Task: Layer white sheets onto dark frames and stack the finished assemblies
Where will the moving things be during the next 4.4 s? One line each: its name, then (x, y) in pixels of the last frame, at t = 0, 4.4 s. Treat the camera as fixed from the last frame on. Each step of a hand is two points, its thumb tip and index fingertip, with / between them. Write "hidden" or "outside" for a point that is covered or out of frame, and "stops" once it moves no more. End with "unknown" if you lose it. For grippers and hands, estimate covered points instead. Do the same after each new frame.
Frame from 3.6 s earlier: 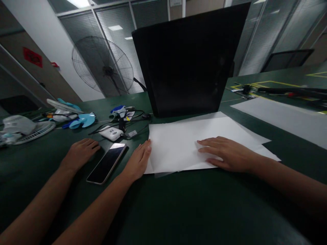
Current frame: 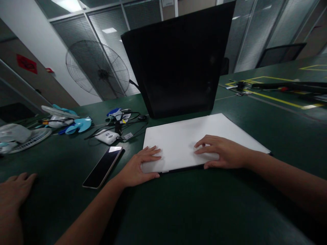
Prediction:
dark rectangular frame panel: (197, 167) (271, 140)
opaque white sheet: (192, 141) (245, 115)
left hand: (158, 175)/(163, 159) (253, 139)/(251, 137)

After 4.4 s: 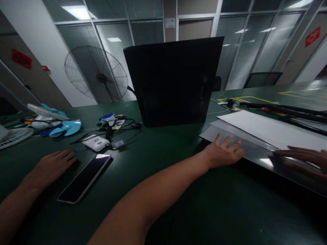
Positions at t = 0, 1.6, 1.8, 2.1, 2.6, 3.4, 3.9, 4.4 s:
dark rectangular frame panel: (255, 157) (178, 168) (187, 190) stops
matte grey-white sheet: hidden hidden (186, 148) (177, 157) (184, 160) stops
glossy translucent film sheet: (243, 133) (243, 133) (243, 133) (243, 133) (243, 133) (243, 133) (236, 138) hidden
left hand: (239, 155)/(238, 154) (140, 160)/(142, 158) (119, 151)/(125, 158) (122, 148)/(128, 152) (138, 166)/(135, 147) (138, 166)/(139, 155) stops

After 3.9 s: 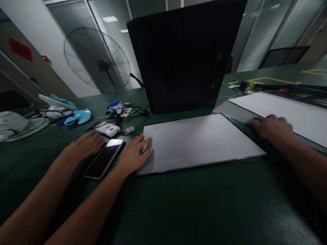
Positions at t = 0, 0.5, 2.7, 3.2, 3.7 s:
glossy translucent film sheet: (253, 119) hidden (197, 139) (195, 141) (194, 142)
left hand: (151, 149)/(150, 138) (150, 149)/(148, 138) (149, 146)/(148, 137) (144, 146)/(147, 137) (147, 145)/(147, 138)

